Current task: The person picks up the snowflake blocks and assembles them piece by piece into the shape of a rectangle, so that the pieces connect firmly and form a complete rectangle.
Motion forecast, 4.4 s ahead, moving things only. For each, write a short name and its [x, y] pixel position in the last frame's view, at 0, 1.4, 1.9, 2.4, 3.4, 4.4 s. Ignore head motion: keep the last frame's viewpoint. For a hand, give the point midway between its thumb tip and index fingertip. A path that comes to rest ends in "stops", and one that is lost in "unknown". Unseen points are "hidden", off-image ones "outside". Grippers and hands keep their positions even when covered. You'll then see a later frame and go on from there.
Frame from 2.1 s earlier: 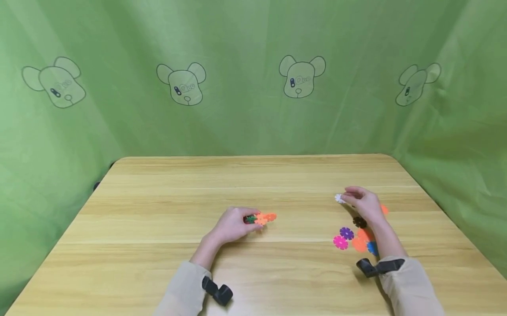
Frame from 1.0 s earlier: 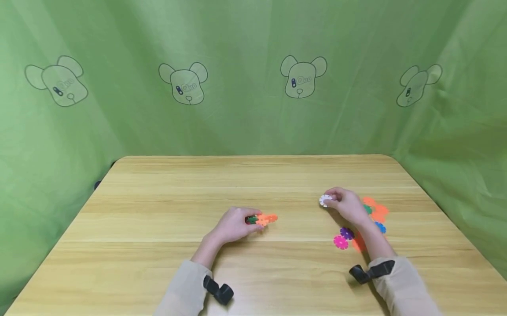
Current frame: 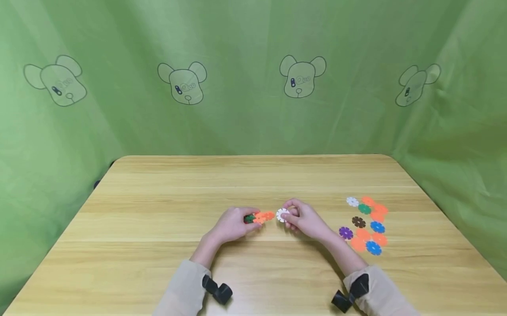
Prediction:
chain of linked snowflake blocks: [260, 218] [261, 218] [258, 219] [254, 220] [241, 208] [236, 217]
white snowflake block: [282, 215] [278, 215] [275, 214] [266, 218] [249, 203] [236, 196]
left hand: [273, 217] [275, 218] [277, 217] [277, 217] [261, 202] [252, 195]
right hand: [294, 213] [289, 213] [287, 211] [281, 216] [319, 205] [354, 231]

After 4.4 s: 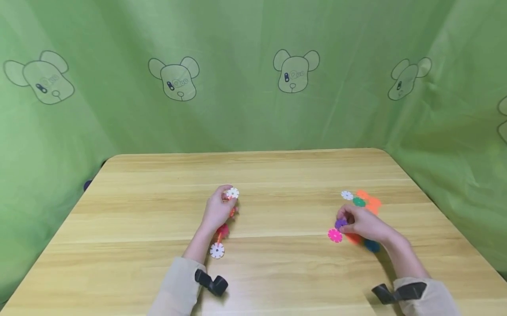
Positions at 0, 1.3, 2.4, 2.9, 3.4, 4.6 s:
chain of linked snowflake blocks: [232, 213] [239, 215] [242, 217] stops
white snowflake block: [232, 193] [238, 196] [241, 197] [240, 197] [242, 195] [242, 200]
purple snowflake block: [341, 225] [256, 195] [253, 196] [251, 197] [251, 196] [249, 201]
left hand: [248, 192] [254, 193] [257, 196] [257, 195] [258, 193] [261, 197]
right hand: [349, 224] [270, 191] [267, 195] [265, 195] stops

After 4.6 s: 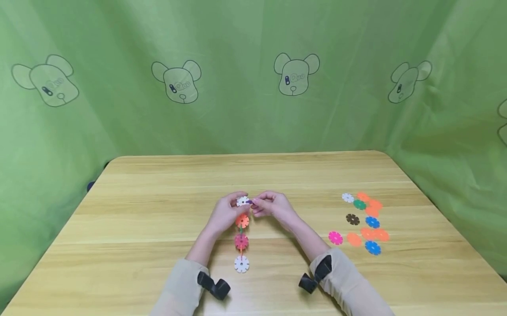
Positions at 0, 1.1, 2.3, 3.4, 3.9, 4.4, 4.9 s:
bright pink snowflake block: [335, 238] [335, 238] [318, 222] [263, 201] [261, 202] [261, 203] [257, 204]
right hand: [265, 201] [339, 214] [326, 220] [275, 199] [272, 200] stops

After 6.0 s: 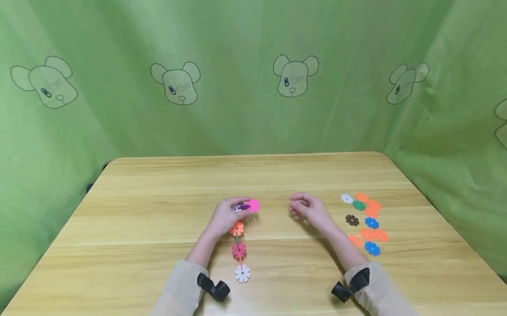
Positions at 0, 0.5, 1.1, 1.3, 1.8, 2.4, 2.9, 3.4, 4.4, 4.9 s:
white snowflake block: [347, 198] [347, 198] [347, 198] [347, 199] [338, 198] [294, 199] [268, 203] [264, 204] stops
right hand: [302, 201] [354, 188] [357, 196] [357, 197] [349, 194] [306, 197] [280, 201] [276, 202] [276, 205] [294, 204]

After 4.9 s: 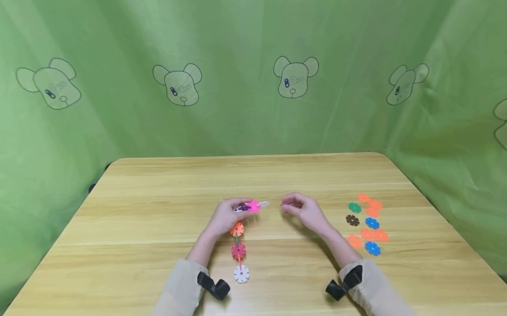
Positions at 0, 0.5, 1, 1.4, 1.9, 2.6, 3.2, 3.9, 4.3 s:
green snowflake block: [355, 207] [354, 207] [354, 207] [355, 206] [355, 207] [307, 200] [279, 202] [273, 206] [273, 207]
right hand: [294, 204] [342, 196] [366, 202] [365, 206] [363, 205] [318, 200] [289, 200] [284, 203] [284, 204]

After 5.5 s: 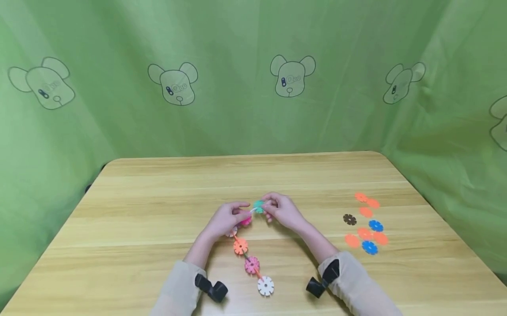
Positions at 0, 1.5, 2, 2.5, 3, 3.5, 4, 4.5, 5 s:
chain of linked snowflake blocks: [241, 247] [239, 247] [239, 246] [242, 243] [248, 243] [252, 245] stops
white snowflake block: [253, 212] hidden [244, 209] stops
green snowflake block: [259, 207] [249, 203] [248, 202] [245, 200] stops
brown snowflake block: [349, 219] hidden [349, 219] [349, 219] [325, 207] [284, 200] [259, 204] [254, 204] [253, 203]
left hand: [264, 208] [259, 205] [257, 204] [254, 201] [252, 199] [256, 201] stops
right hand: [273, 204] [340, 202] [359, 213] [358, 217] [335, 203] [297, 198] [272, 201] stops

